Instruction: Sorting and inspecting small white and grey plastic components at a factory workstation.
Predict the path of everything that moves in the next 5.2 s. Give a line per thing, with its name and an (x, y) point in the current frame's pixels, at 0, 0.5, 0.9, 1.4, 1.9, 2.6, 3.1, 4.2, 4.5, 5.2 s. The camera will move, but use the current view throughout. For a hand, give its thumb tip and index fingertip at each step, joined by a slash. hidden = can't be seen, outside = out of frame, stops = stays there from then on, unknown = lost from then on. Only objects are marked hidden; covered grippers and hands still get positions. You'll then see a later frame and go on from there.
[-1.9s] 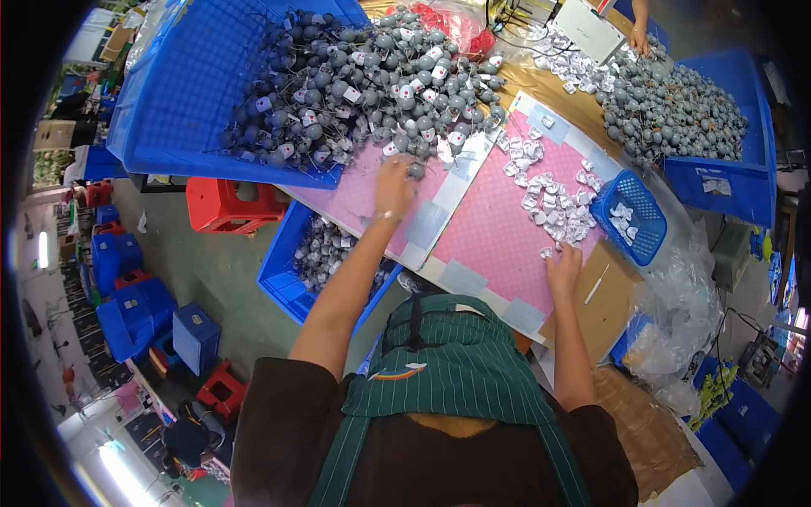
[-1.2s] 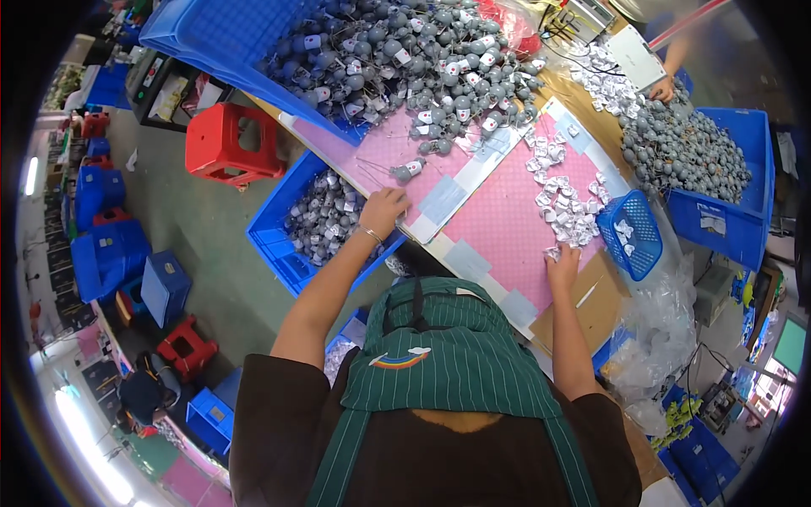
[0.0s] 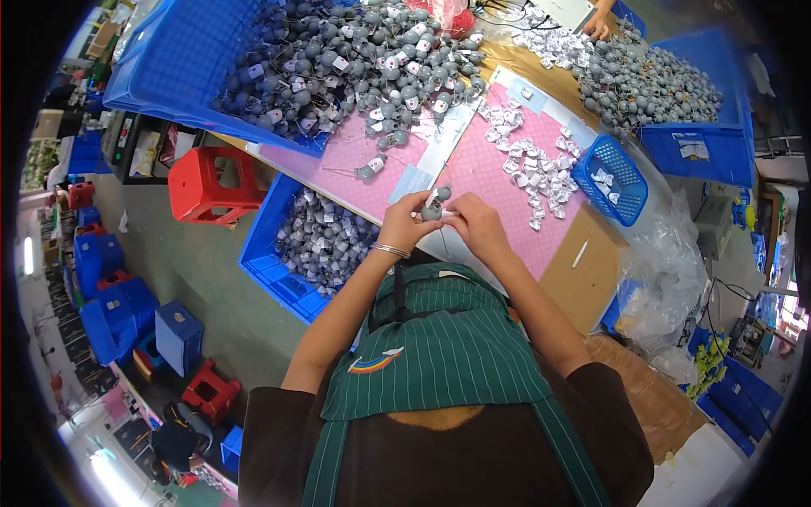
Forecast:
grey plastic toy with white patch: (370, 167) (370, 167) (370, 167) (370, 167) (370, 167) (379, 168) (435, 202) (439, 205) (440, 212) (392, 223)
small white plastic cover: hidden hidden hidden hidden hidden (495, 191) (448, 206) (452, 209) (447, 210) (394, 223)
left hand: (441, 226)/(431, 195) (443, 227)/(433, 193) (443, 231)/(435, 196) (444, 240)/(439, 215) (329, 234)/(320, 219) (381, 183)/(377, 168) (437, 225)/(430, 196) (436, 229)/(433, 196) (438, 234)/(438, 205) (383, 240)/(384, 217)
right hand: (451, 217)/(452, 209) (444, 218)/(454, 203) (448, 218)/(455, 206) (442, 219)/(440, 209) (500, 195)/(505, 190) (497, 196)/(498, 185) (456, 213)/(457, 208) (448, 219)/(458, 205) (445, 219)/(454, 199) (435, 219)/(440, 201)

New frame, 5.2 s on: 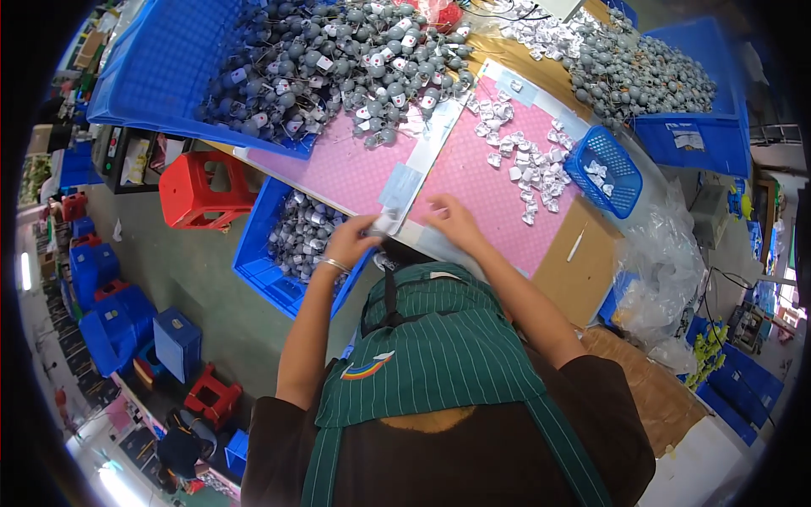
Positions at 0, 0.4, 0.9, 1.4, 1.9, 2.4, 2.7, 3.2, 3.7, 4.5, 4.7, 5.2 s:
grey plastic toy with white patch: hidden hidden (390, 140) (388, 173) (412, 204) (423, 211) (423, 215) (413, 203) (380, 217) hidden hidden hidden
small white plastic cover: hidden (497, 162) (492, 185) (444, 196) (424, 213) (427, 213) (423, 215) (412, 201) (380, 215) hidden hidden hidden
grey plastic toy with white patch: hidden hidden hidden (373, 138) (373, 138) (373, 138) (373, 138) (373, 138) (373, 138) (367, 142) (370, 157) (387, 168)
small white plastic cover: hidden hidden hidden hidden hidden hidden hidden hidden hidden (499, 196) (480, 195) (442, 194)
left hand: (374, 241)/(375, 217) (330, 198)/(327, 188) (383, 133)/(388, 144) (396, 179)/(389, 174) (419, 227)/(409, 197) (430, 240)/(420, 211) (426, 236)/(421, 215) (414, 216)/(407, 197) (379, 228)/(372, 212) (382, 143)/(352, 141) (381, 166)/(360, 160) (383, 179)/(380, 176)
right hand: (427, 218)/(431, 199) (492, 172)/(498, 157) (487, 187)/(492, 179) (446, 199)/(446, 190) (430, 218)/(429, 210) (430, 220)/(435, 202) (420, 225)/(425, 208) (411, 217)/(414, 195) (425, 216)/(430, 195) (501, 198)/(504, 190) (481, 197)/(482, 189) (447, 194)/(444, 187)

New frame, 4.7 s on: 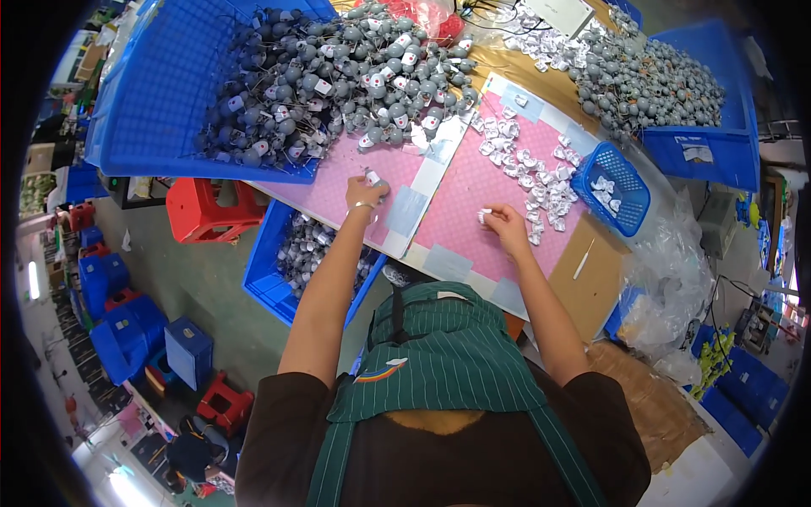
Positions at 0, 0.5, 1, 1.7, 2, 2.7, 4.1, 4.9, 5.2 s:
grey plastic toy with white patch: (373, 179) (391, 191) (419, 228) (426, 252) (413, 262) hidden hidden hidden hidden
small white plastic cover: (484, 215) (445, 219) (435, 224) (429, 242) (413, 257) hidden hidden hidden hidden
grey plastic toy with white patch: (369, 139) (369, 139) (369, 139) (369, 139) (369, 139) (363, 146) (412, 235) (422, 241) (421, 248)
small white plastic cover: hidden hidden hidden hidden hidden (526, 244) (431, 229) (427, 235) (421, 243)
left hand: (384, 186)/(364, 180) (388, 199)/(384, 196) (420, 244)/(416, 218) (423, 266)/(429, 241) (403, 275)/(410, 254) (369, 168)/(360, 160) (411, 253)/(410, 223) (419, 257)/(418, 228) (417, 261)/(420, 237)
right hand: (485, 217)/(486, 208) (451, 219)/(448, 211) (439, 232)/(441, 216) (426, 255)/(424, 233) (413, 263)/(415, 242) (525, 248)/(531, 236) (435, 238)/(433, 222) (429, 243)/(433, 223) (421, 244)/(420, 229)

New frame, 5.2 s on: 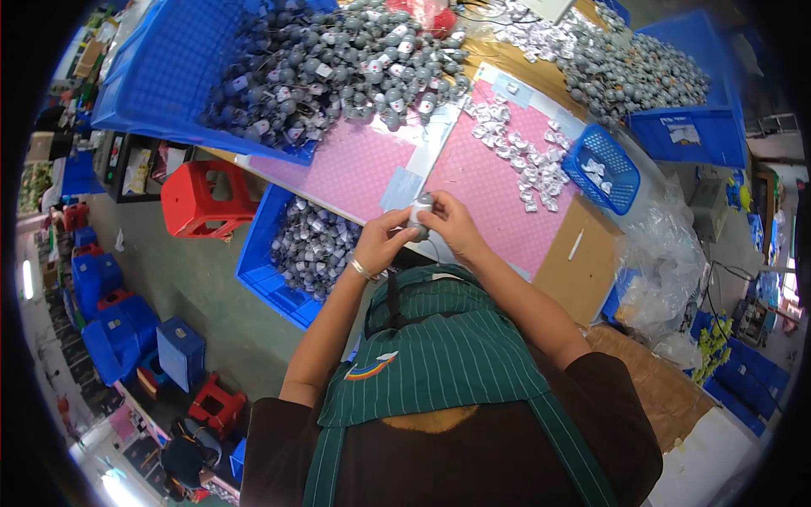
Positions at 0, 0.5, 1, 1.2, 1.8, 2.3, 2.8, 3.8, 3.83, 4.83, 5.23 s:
grey plastic toy with white patch: (421, 215) (307, 223) hidden hidden hidden hidden hidden hidden hidden hidden hidden
small white plastic cover: (419, 214) (303, 230) hidden hidden hidden hidden hidden hidden hidden hidden hidden
grey plastic toy with white patch: hidden hidden hidden (381, 124) (421, 193) (423, 208) (434, 212) (420, 212) (420, 212) hidden hidden
small white plastic cover: hidden hidden (525, 218) (506, 220) (433, 200) (430, 219) (438, 213) (420, 211) (420, 211) hidden hidden
grey plastic toy with white patch: hidden hidden hidden hidden (356, 131) (356, 131) (356, 131) (356, 131) (356, 131) (345, 125) (388, 166)
small white plastic cover: hidden hidden hidden hidden hidden hidden hidden hidden hidden (524, 205) (475, 200)
left hand: (416, 232)/(419, 209) (313, 233)/(308, 222) (397, 124)/(383, 131) (396, 127)/(381, 130) (432, 212)/(420, 185) (424, 231)/(422, 192) (435, 240)/(434, 204) (422, 224)/(418, 205) (421, 224)/(418, 206) (370, 134)/(357, 131) (391, 180)/(379, 169)
right hand: (420, 214)/(419, 201) (507, 203)/(518, 198) (515, 217)/(525, 213) (500, 221)/(505, 219) (441, 207)/(443, 201) (445, 224)/(443, 217) (439, 223)/(447, 204) (417, 220)/(418, 200) (416, 220)/(418, 201) (521, 208)/(526, 201) (477, 203)/(476, 192)

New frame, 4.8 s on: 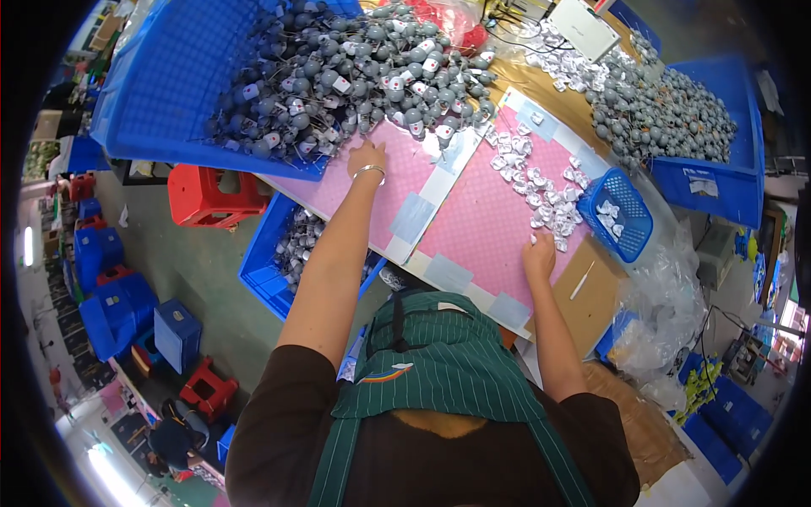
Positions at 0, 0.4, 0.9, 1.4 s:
grey plastic toy with white patch: (359, 143) (401, 196) (426, 245) (444, 263)
small white plastic cover: (533, 238) (485, 234) (451, 243) (456, 250)
left hand: (385, 150)/(371, 145) (402, 205)/(391, 190) (433, 260)/(428, 222) (446, 275)/(450, 236)
right hand: (530, 241)/(535, 234) (487, 238)/(487, 226) (451, 253)/(452, 240) (453, 259)/(460, 235)

